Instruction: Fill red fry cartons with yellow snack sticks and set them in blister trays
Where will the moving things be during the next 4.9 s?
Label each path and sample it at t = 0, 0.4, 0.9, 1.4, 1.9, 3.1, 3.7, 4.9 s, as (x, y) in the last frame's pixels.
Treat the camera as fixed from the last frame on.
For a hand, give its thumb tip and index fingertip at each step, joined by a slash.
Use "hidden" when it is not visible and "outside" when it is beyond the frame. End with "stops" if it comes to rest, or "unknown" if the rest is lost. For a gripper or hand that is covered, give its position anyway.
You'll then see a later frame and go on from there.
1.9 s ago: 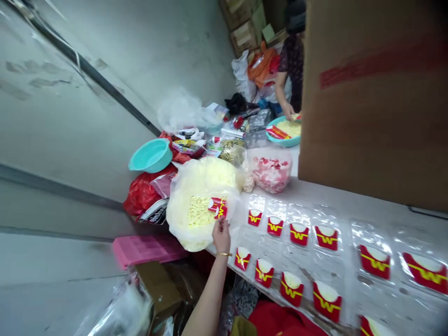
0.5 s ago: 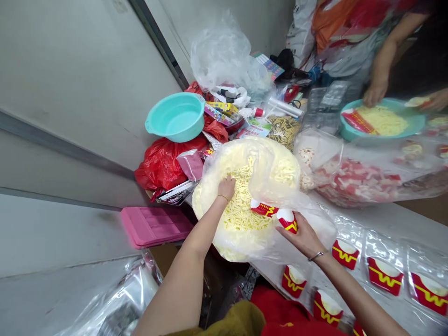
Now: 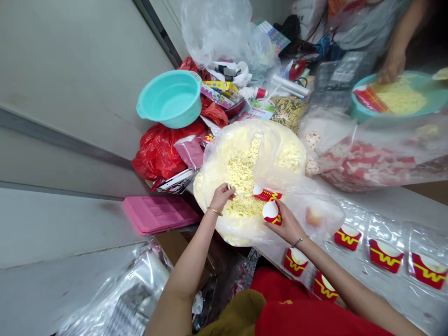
red fry carton: (272, 213) (260, 213) (265, 217) (267, 220) (267, 224) (271, 223) (267, 217) (271, 221)
bunch of yellow snack sticks: (230, 188) (243, 198) (256, 206) (254, 210) (263, 218) hidden hidden hidden
left hand: (235, 189)/(233, 190) (248, 204)/(246, 202) (259, 211)/(257, 209) (256, 214)/(255, 211) (266, 223)/(261, 223) (245, 201)/(242, 202) (265, 215)/(260, 215) (278, 233)/(278, 234)
right hand: (267, 222)/(275, 200) (257, 222)/(261, 201) (260, 226)/(267, 206) (262, 229)/(271, 209) (264, 233)/(268, 212) (268, 231)/(274, 211) (263, 224)/(267, 204) (274, 230)/(271, 213)

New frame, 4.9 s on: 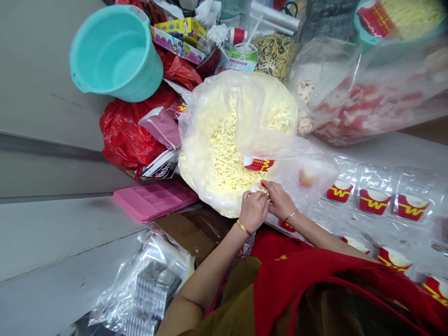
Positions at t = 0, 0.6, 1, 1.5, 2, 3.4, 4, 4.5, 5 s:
red fry carton: (262, 190) (268, 193) (263, 189) (286, 196) (428, 241) hidden hidden hidden hidden
red fry carton: hidden hidden hidden hidden hidden hidden hidden (249, 162) (279, 201)
left hand: (270, 201)/(270, 202) (247, 178)/(246, 181) (247, 179)/(245, 179) (289, 207)/(288, 205) (426, 249)/(427, 245) outside (251, 159)/(247, 157) (237, 156)/(236, 158) (260, 183)/(262, 181)
right hand: (266, 199)/(262, 182) (265, 202)/(269, 182) (261, 198)/(265, 178) (281, 203)/(281, 185) (408, 238)/(433, 225) unknown

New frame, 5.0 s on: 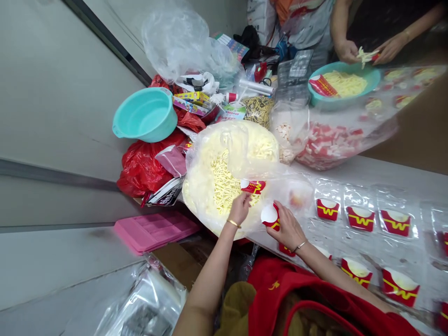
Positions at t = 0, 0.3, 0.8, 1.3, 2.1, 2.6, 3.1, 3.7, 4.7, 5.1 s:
red fry carton: (271, 217) (276, 223) (263, 208) (260, 207) (263, 214) (260, 209) (256, 209) (259, 211) (262, 211) (259, 208)
bunch of yellow snack sticks: hidden hidden (244, 195) (255, 198) hidden hidden hidden hidden hidden hidden
left hand: (254, 202)/(256, 201) (256, 206)/(256, 203) (248, 200)/(244, 199) (256, 201)/(255, 202) (241, 206)/(239, 203) (233, 199)/(228, 203) (236, 198)/(230, 200) (259, 211)/(258, 214) (237, 197)/(233, 201) (244, 201)/(239, 204)
right hand: (268, 225)/(274, 202) (272, 230)/(278, 210) (260, 215)/(265, 196) (258, 215)/(261, 196) (263, 223)/(265, 203) (259, 218)/(261, 199) (255, 218)/(257, 199) (258, 218)/(257, 201) (260, 217)/(263, 200) (257, 214)/(259, 197)

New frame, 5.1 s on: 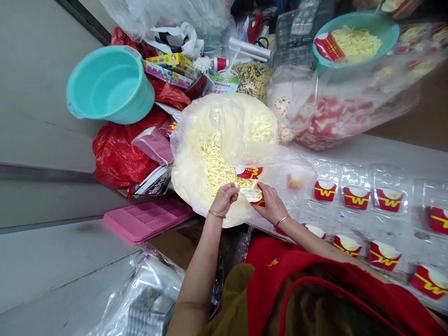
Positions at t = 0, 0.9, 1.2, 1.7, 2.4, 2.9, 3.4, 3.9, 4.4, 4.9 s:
red fry carton: (256, 196) (256, 196) (257, 199) (276, 201) outside outside outside outside hidden hidden
left hand: (240, 190)/(234, 193) (240, 191)/(235, 195) (255, 194)/(254, 198) (280, 206)/(279, 197) outside outside outside outside outside (240, 170)/(238, 171)
right hand: (253, 202)/(256, 184) (252, 204)/(258, 184) (254, 205)/(254, 187) (276, 205)/(275, 189) outside outside outside outside unknown

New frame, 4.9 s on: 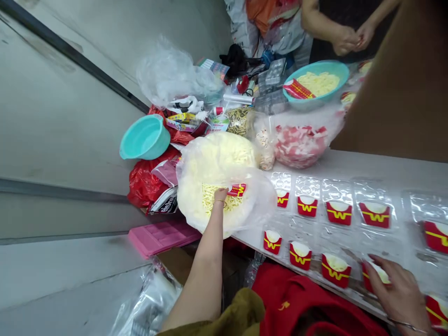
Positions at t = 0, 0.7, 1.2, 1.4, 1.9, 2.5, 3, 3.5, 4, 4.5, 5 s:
red fry carton: hidden (209, 189) (236, 210) (247, 216) (243, 213) (236, 210) (240, 216) (238, 212) (231, 208) (237, 212) (246, 215)
stack of nested red fry cartons: (237, 190) (222, 190) (219, 193) stops
left hand: (227, 190)/(226, 191) (207, 192)/(206, 194) (228, 206)/(227, 206) (232, 209)/(232, 204) (221, 201)/(221, 202) (233, 211)/(235, 213) (224, 212)/(229, 207) (216, 202)/(215, 203) (224, 205)/(224, 205) (233, 210)/(235, 212) (232, 208)/(236, 207)
right hand: (364, 267)/(360, 255) (266, 232)/(265, 225) (235, 220)/(240, 198) (245, 225)/(251, 204) (241, 223)/(247, 203) (236, 218)/(235, 201) (241, 224)/(242, 206) (238, 220)/(239, 202) (232, 216)/(232, 199) (238, 219)/(236, 204) (246, 224)/(247, 207)

